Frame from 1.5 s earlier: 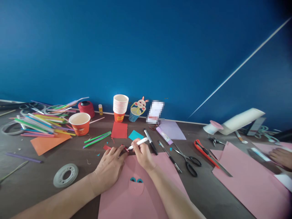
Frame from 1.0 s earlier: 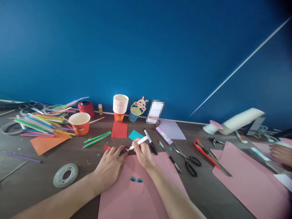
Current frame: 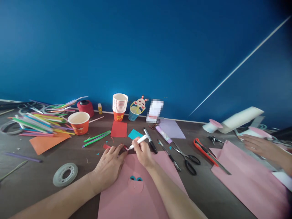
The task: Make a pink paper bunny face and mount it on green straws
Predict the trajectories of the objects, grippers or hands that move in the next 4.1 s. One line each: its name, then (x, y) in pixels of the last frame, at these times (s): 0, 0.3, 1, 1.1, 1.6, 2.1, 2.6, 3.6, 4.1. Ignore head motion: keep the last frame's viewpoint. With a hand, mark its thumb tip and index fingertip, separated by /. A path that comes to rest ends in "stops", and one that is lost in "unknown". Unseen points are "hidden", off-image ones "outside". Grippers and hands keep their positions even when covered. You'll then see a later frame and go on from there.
white marker pen: (138, 142) (137, 142) (143, 142) (146, 142) (134, 149) (135, 147) (137, 146) (145, 145) (139, 147)
small red paper ear cutout: (126, 148) (126, 148) (126, 148) (127, 148) (127, 149) (128, 148) (130, 148) (133, 146) hidden
left hand: (121, 159)/(128, 152) (122, 159)/(128, 152) (120, 159)/(128, 152) (120, 158)/(126, 151) (116, 157)/(120, 151) (115, 155)/(119, 147) (116, 155)/(124, 146) (119, 155)/(127, 147) (119, 156)/(128, 148)
right hand: (134, 141)/(133, 146) (133, 141)/(132, 146) (139, 139)/(136, 140) (140, 140)/(137, 138) (131, 148)/(126, 144) (133, 146)/(129, 141) (135, 147)/(131, 141) (141, 142)/(138, 138) (135, 144)/(132, 137)

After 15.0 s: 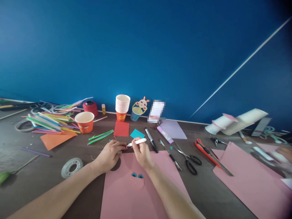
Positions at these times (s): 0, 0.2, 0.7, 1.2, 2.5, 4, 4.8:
white marker pen: (137, 142) (137, 142) (151, 140) (158, 139) (134, 140) (135, 142) (167, 145)
left hand: (120, 152)/(128, 151) (119, 152)/(128, 151) (118, 152)/(127, 151) (120, 150)/(128, 147) (121, 155)/(129, 158) (129, 154)/(131, 143) (121, 183)/(127, 176)
right hand: (134, 142)/(132, 144) (134, 142)/(132, 144) (149, 137)/(146, 140) (155, 135)/(153, 134) (133, 143)/(130, 143) (135, 139)/(128, 146) (161, 139)/(165, 147)

